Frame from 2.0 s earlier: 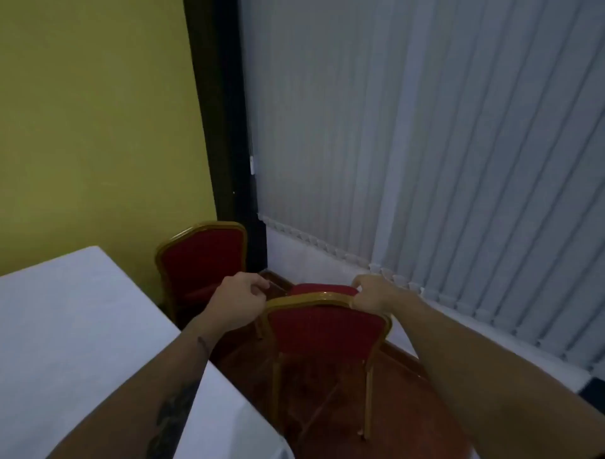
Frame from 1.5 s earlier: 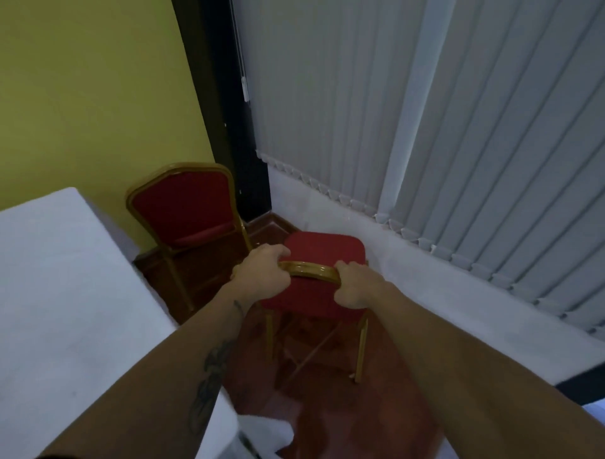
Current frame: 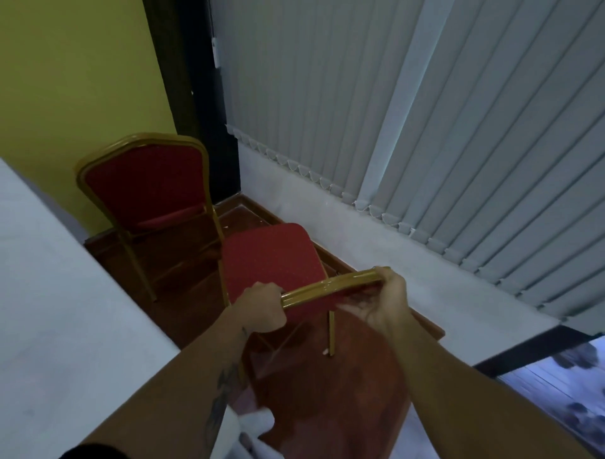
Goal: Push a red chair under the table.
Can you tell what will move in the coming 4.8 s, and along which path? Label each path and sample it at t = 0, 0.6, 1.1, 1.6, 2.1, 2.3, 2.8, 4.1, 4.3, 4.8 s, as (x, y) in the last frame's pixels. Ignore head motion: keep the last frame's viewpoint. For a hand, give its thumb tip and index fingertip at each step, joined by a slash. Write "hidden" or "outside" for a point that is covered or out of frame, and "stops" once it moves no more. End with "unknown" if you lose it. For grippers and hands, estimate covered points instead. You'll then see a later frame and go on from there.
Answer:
red chair with gold frame: (293, 289) (316, 290) (299, 289) (292, 275) (297, 282) (299, 285) (299, 270) (247, 263) (233, 269) (224, 258)
left hand: (278, 314)/(287, 312) (338, 326)/(331, 319) (334, 314)/(322, 308) (332, 294)/(313, 289) (332, 310)/(314, 307) (331, 316)/(321, 313) (341, 286)/(334, 284) (289, 250)/(278, 256) (277, 255)/(263, 264) (266, 241)/(248, 256)
right hand: (364, 268)/(350, 277) (378, 264)/(372, 257) (348, 238)/(346, 235) (324, 224)/(312, 226) (314, 229)/(319, 226) (328, 233)/(323, 223) (314, 210)/(306, 204) (237, 195)/(223, 197) (221, 201)/(210, 199) (202, 193)/(198, 195)

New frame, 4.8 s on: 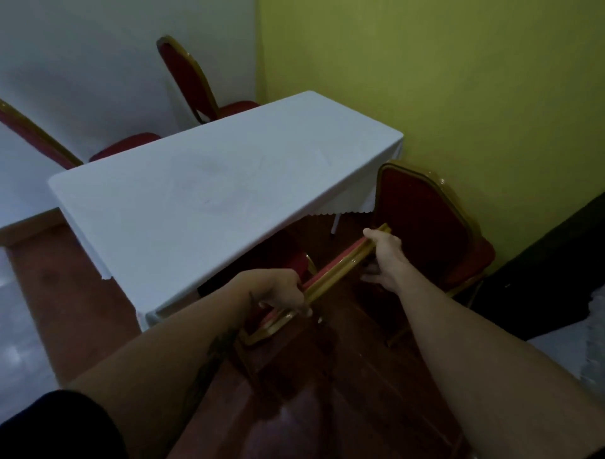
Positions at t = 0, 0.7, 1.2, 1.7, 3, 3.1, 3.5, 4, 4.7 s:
red chair with gold frame: (307, 279) hidden hidden hidden hidden hidden hidden (279, 289) (279, 289)
red chair with gold frame: (430, 235) (430, 235) (443, 232) (429, 236) (438, 242) (440, 243) (439, 247) (436, 251) (433, 262)
left hand: (311, 312)/(298, 298) (451, 208)/(447, 194) (455, 205)/(469, 177) (439, 191)/(445, 180) (479, 215)/(481, 210) (466, 218)/(466, 211) (428, 213)/(433, 213) (433, 228)/(430, 227) (485, 273)/(479, 269)
right hand: (363, 232)/(376, 239) (500, 222)/(497, 203) (480, 221)/(470, 206) (465, 226)/(453, 208) (528, 251)/(515, 248) (531, 253)/(527, 250) (520, 247)/(511, 248) (501, 225)/(513, 242) (553, 255)/(547, 253)

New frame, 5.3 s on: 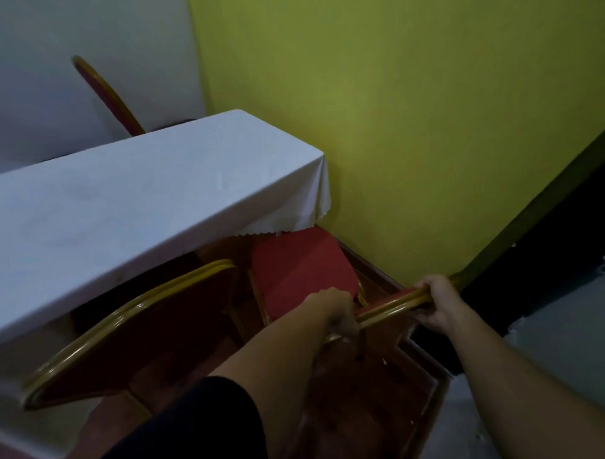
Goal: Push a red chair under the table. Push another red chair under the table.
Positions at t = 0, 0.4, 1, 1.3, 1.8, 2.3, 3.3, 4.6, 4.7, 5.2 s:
red chair with gold frame: (326, 289) (320, 289) (300, 270) (291, 259) (294, 261) (280, 249) (275, 235) (286, 226) stops
left hand: (350, 337)/(343, 325) (352, 335)/(342, 324) (335, 299)/(325, 287) (322, 283)/(313, 271) (327, 279)/(320, 270) (297, 258)/(298, 251) (289, 235)/(288, 231) outside outside outside
right hand: (412, 289)/(413, 288) (407, 278)/(407, 280) (374, 242)/(376, 245) (361, 229)/(361, 230) (366, 230)/(366, 230) (337, 208)/(337, 209) (329, 181)/(334, 187) (76, 258)/(95, 255) (14, 264)/(32, 259) outside

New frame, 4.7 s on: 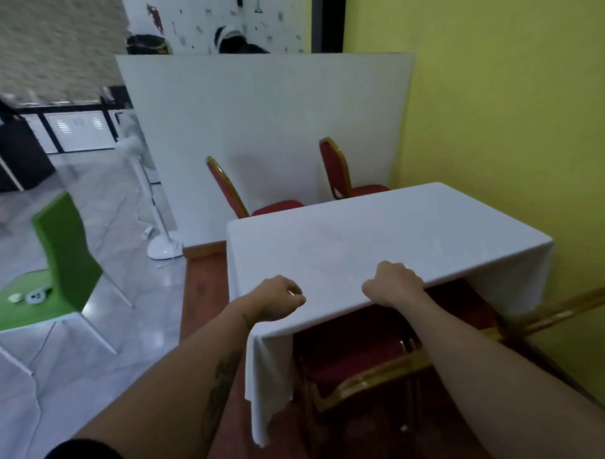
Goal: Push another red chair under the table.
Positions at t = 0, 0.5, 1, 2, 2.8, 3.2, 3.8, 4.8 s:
red chair with white legs: (248, 203) (248, 203) (248, 203) (269, 217) (272, 225) (279, 234) (290, 235) (294, 239)
left hand: (301, 298)/(301, 297) (157, 243)/(165, 243) (168, 194)/(174, 196) (202, 155)/(201, 160) (212, 165)/(203, 162) (219, 165)/(217, 167) (237, 158)/(241, 157) (253, 161)/(265, 167)
right hand: (375, 285)/(380, 284) (215, 234)/(224, 231) (211, 191)/(216, 189) (206, 167)/(211, 167) (207, 175)/(215, 175) (205, 175)/(214, 176) (220, 173)/(229, 175) (222, 170)/(234, 171)

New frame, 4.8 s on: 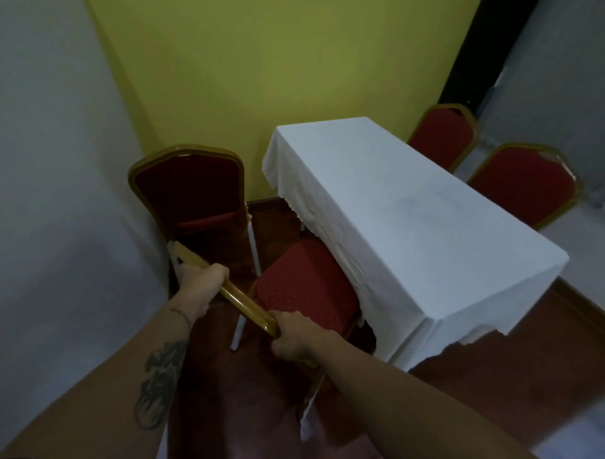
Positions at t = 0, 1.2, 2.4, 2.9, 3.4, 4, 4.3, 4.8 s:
red chair with white legs: (279, 298) (300, 274) (297, 248) stops
red chair with white legs: (197, 206) (197, 206) (197, 206) (203, 201) (206, 206) (215, 213) (224, 210) (223, 212)
left hand: (224, 277)/(204, 271) (263, 215)/(241, 204) (205, 167)/(209, 164) (184, 140)/(184, 135) (180, 156)/(189, 159) (181, 160)/(196, 165) (170, 162)/(176, 163) (162, 150)/(141, 156)
right hand: (276, 346)/(268, 321) (274, 278)/(288, 258) (246, 174)/(250, 159) (221, 149)/(224, 137) (213, 163)/(213, 152) (223, 166)/(221, 160) (211, 169)/(213, 164) (214, 179)/(222, 174)

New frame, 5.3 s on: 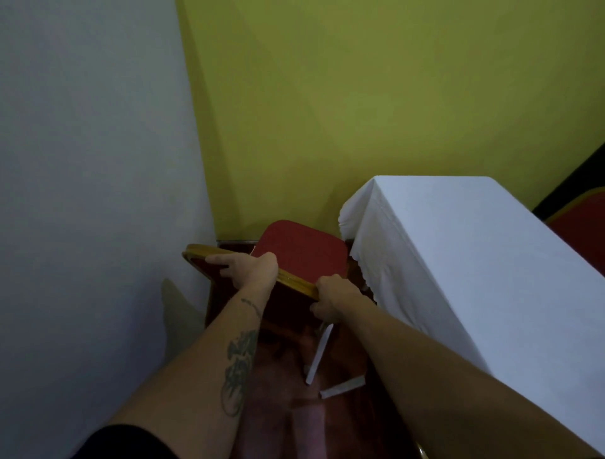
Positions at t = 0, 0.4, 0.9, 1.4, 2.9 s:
red chair with white legs: (284, 279) (287, 286) (292, 290) (307, 276) (366, 280)
left hand: (264, 261)/(205, 263) (234, 261)/(183, 249) (230, 247)/(191, 222) (261, 226)/(250, 206) (347, 250)/(335, 235)
right hand: (313, 306)/(319, 295) (280, 322)/(287, 309) (231, 323)/(252, 307) (237, 278)/(269, 245) (360, 331)/(370, 318)

